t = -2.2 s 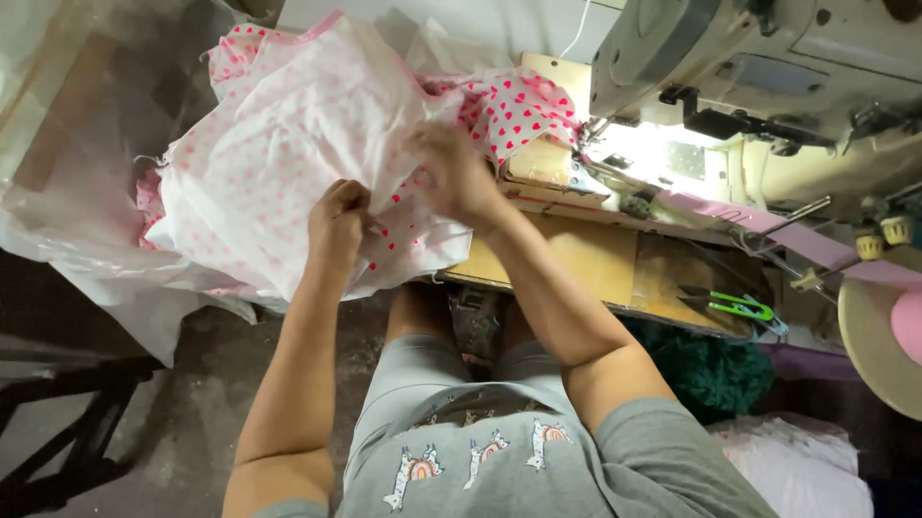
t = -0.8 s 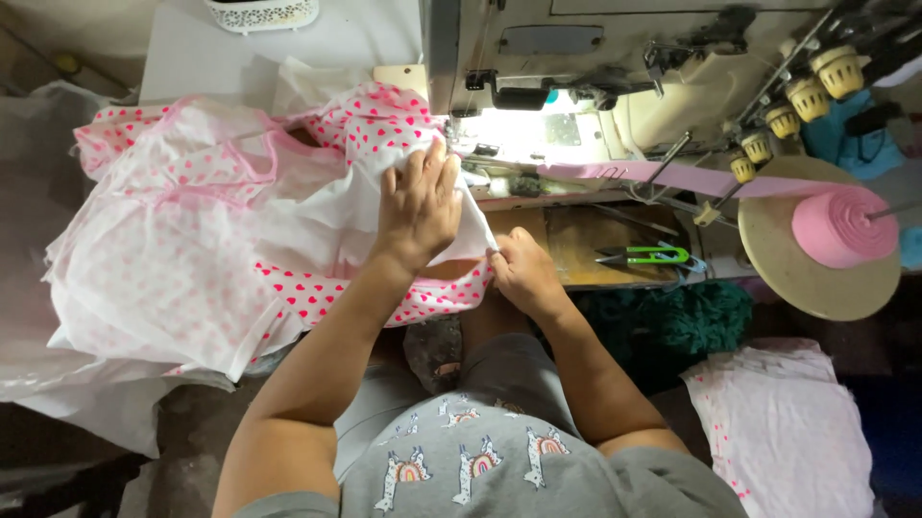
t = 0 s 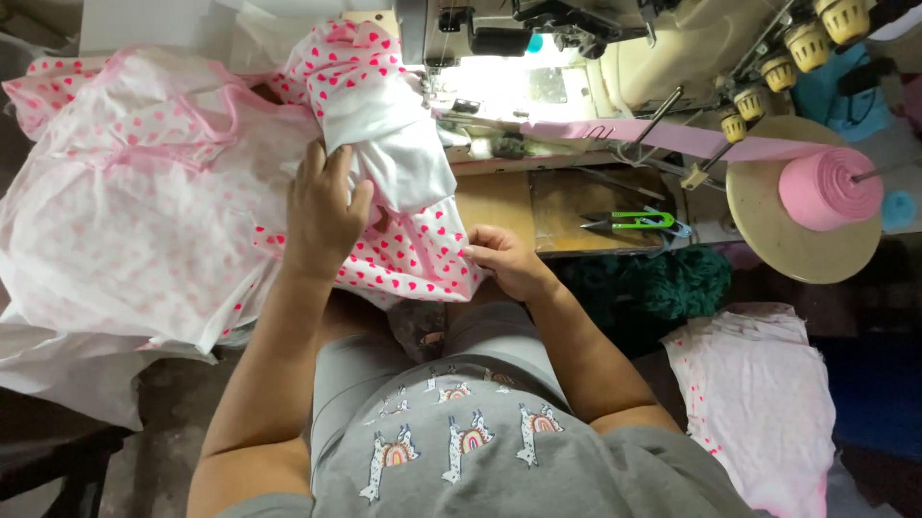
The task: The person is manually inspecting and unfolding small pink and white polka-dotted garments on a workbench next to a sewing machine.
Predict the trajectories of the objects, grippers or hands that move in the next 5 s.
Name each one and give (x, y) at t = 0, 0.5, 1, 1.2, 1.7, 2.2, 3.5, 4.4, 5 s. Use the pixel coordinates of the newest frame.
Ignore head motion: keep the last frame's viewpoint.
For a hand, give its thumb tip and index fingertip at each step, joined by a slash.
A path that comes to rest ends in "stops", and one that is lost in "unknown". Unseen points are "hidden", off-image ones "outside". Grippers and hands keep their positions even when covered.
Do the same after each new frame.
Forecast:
white garment with pink hearts: (392, 194) (393, 195) (370, 157) (370, 155) (364, 109) (318, 97) (334, 107) (321, 75) (321, 75)
white garment with pink hearts: (137, 209) (137, 209) (137, 209) (137, 209) (137, 209) (137, 209) (137, 209) (137, 209) (148, 236)
left hand: (360, 184)/(347, 147) (377, 142)/(348, 125) (379, 155)/(373, 112) (388, 247)/(411, 213) (336, 101)/(343, 104) (342, 140)/(354, 116) (443, 170)/(446, 131) (292, 256)/(270, 235) (179, 320)/(170, 325)
right hand: (459, 247)/(457, 246) (472, 252)/(473, 262) (453, 211)/(448, 188) (461, 222)/(461, 189) (452, 154)/(439, 138) (476, 118)/(478, 100) (480, 107)/(486, 116) (389, 203)/(385, 205) (272, 184)/(243, 160)

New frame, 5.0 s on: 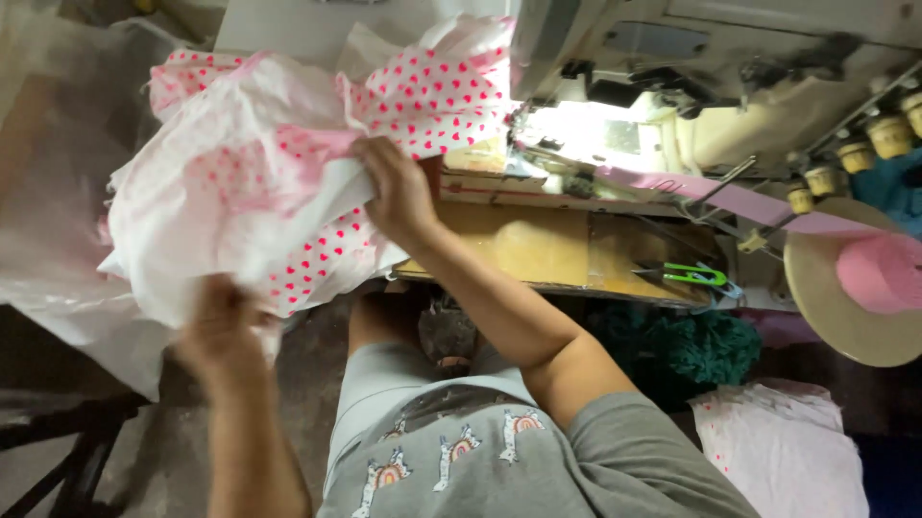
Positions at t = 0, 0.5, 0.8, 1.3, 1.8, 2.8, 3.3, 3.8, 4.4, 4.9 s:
white garment with pink hearts: (252, 209) (438, 237) (468, 243) (485, 228) (469, 203) (475, 136) (447, 109) (448, 82) stops
white garment with pink hearts: hidden (237, 186) (237, 186) (237, 186) (237, 186) (237, 186) (237, 186) (260, 191) (268, 188) (444, 243)
left hand: (257, 289)/(252, 291) (493, 187)/(512, 163) (506, 190)/(511, 157) (459, 219)/(458, 207) (446, 118)/(439, 102) (453, 133)/(477, 118) (386, 133)/(388, 80) (355, 248)/(347, 227) (276, 245)/(243, 249) (503, 195)/(507, 161)
right hand: (365, 181)/(349, 156) (525, 255)/(518, 244) (551, 256)/(548, 258) (539, 259)/(537, 260) (521, 254)/(519, 261) (528, 190)/(519, 176) (448, 210)/(437, 195) (404, 151)/(393, 157) (384, 213)/(375, 177) (530, 261)/(531, 252)

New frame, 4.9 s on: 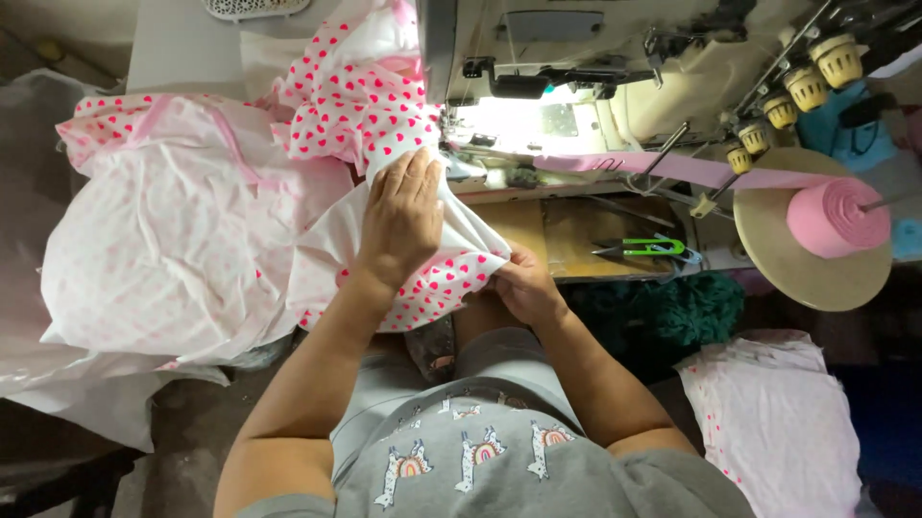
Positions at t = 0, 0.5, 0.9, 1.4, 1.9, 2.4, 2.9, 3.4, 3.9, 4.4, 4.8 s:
white garment with pink hearts: (396, 252) (413, 219) (420, 230) (423, 229) (399, 179) (399, 201) (406, 195) (398, 173) (402, 181) (360, 144) (351, 137)
left hand: (440, 197)/(437, 161) (413, 206)/(414, 193) (404, 245)/(379, 188) (389, 213)/(368, 174) (380, 133)/(362, 100) (426, 291)/(451, 234) (412, 172)/(406, 136) (394, 244)/(389, 173) (396, 184)/(366, 106) (255, 88)/(276, 29) (374, 108)/(373, 103)
right hand: (481, 258)/(481, 249) (482, 227)/(479, 220) (517, 234)/(462, 240) (493, 283)/(487, 280) (455, 226)/(462, 240) (457, 273)/(462, 251) (475, 278)/(460, 259) (474, 237)/(463, 210) (456, 188)/(448, 172) (462, 209)/(446, 164) (471, 231)/(460, 213)

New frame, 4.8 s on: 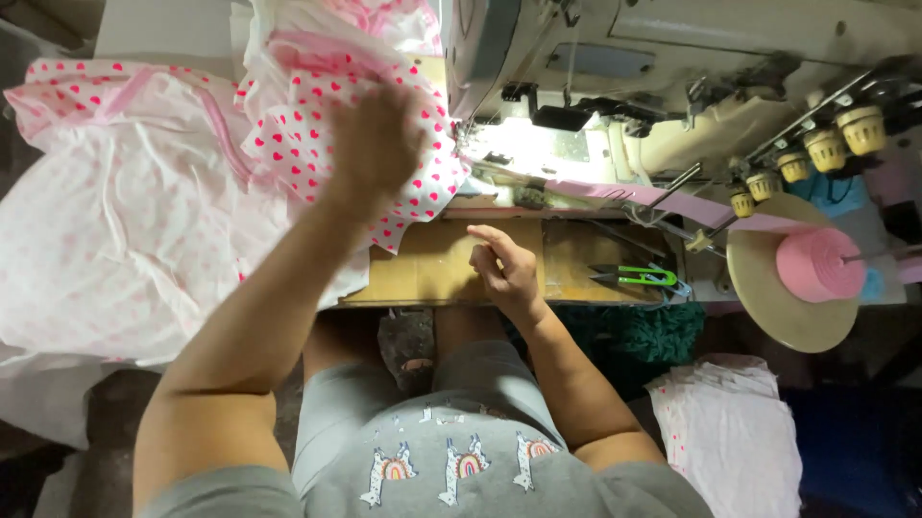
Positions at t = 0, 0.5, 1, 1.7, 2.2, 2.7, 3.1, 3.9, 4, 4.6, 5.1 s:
white garment with pink hearts: (360, 137) (350, 112) (385, 134) (373, 109) (372, 105) (363, 115) stops
white garment with pink hearts: (130, 230) (130, 230) (130, 230) (130, 230) (130, 230) (130, 230) (154, 228) (139, 217) (140, 203) (414, 247) (417, 239)
left hand: (389, 110)/(389, 104) (427, 145)/(436, 96) (338, 76)/(346, 68) (317, 64)/outside (318, 56)/outside (195, 46)/outside (214, 324)/(208, 300) (106, 332)/(103, 333) (125, 256)/(93, 261) (455, 203)/(459, 163) (401, 242)/(414, 215)
right hand: (479, 248)/(471, 229) (469, 259)/(461, 251) (465, 263)/(456, 255) (460, 248)/(453, 244) (460, 247)/(452, 244) (460, 252)/(456, 253) (415, 259)/(404, 258) (263, 230)/(243, 209) (303, 251)/(294, 219) (500, 272)/(497, 276) (498, 267)/(494, 267)

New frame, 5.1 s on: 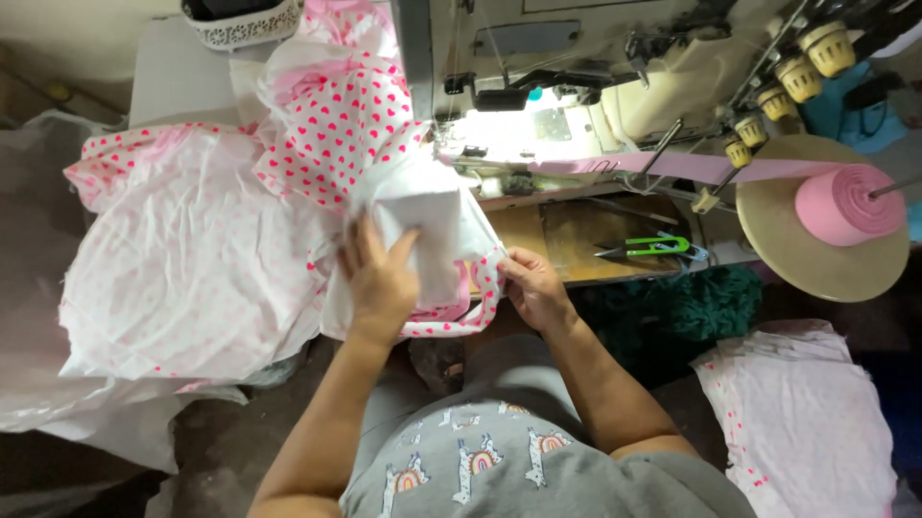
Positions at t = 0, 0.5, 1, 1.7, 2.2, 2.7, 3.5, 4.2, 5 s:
white garment with pink hearts: (418, 245) (404, 221) (393, 199) (352, 160) (323, 131) stops
white garment with pink hearts: (187, 266) (187, 266) (187, 266) (187, 266) (193, 262) (197, 267) (424, 248) (408, 222) (401, 201)
left hand: (398, 249)/(405, 222) (372, 137)/(351, 110) (400, 270)/(410, 231) (309, 159)/(301, 93) (275, 306)/(277, 305) (220, 324)/(186, 332) (443, 188)/(433, 150) (372, 152)/(350, 139) (371, 241)/(399, 199)
right hand: (500, 260)/(496, 261) (470, 264)/(468, 272) (475, 258)/(476, 218) (424, 205)/(416, 186) (305, 227)/(305, 212) (345, 268)/(332, 236) (502, 259)/(498, 260) (479, 273)/(480, 278) (467, 231)/(462, 206)

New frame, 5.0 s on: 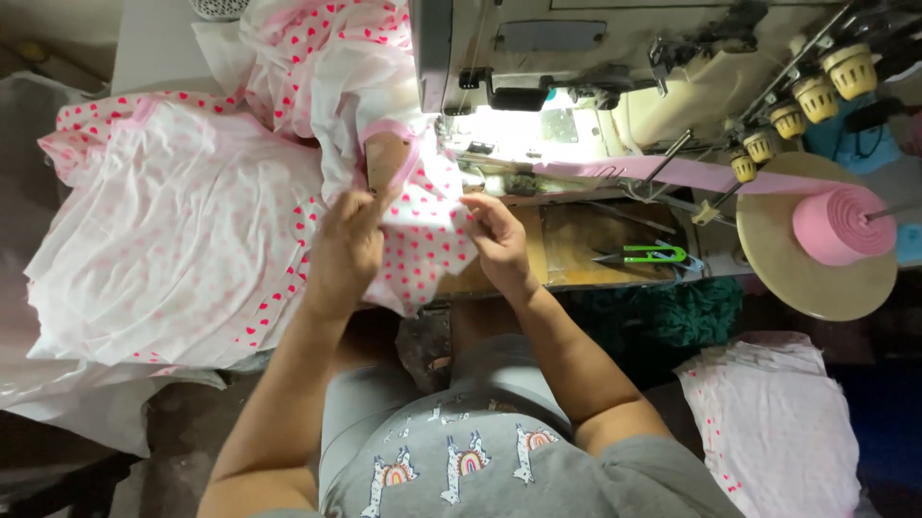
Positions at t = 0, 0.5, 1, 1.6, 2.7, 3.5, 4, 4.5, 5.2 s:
white garment with pink hearts: (401, 187) (376, 140) (357, 115) (357, 115) (357, 115) (357, 115) hidden hidden hidden
white garment with pink hearts: (173, 237) (173, 237) (173, 251) (236, 229) (418, 244) (401, 206) (399, 184) (346, 149) (346, 149)
left hand: (367, 227)/(399, 185) (323, 138)/(315, 69) (272, 271)/(269, 270) (246, 274)/(213, 275) (386, 251)/(394, 223) (380, 181)/(367, 137) (367, 194)/(394, 176) (236, 194)/(224, 162) (204, 335)/(202, 339)
right hand: (465, 223)/(462, 197) (450, 194)/(442, 178) (318, 219)/(300, 220) (374, 252)/(366, 225) (486, 252)/(484, 254) (474, 253)/(466, 231) (470, 206)/(461, 188) (428, 222)/(417, 211) (280, 223)/(269, 195)

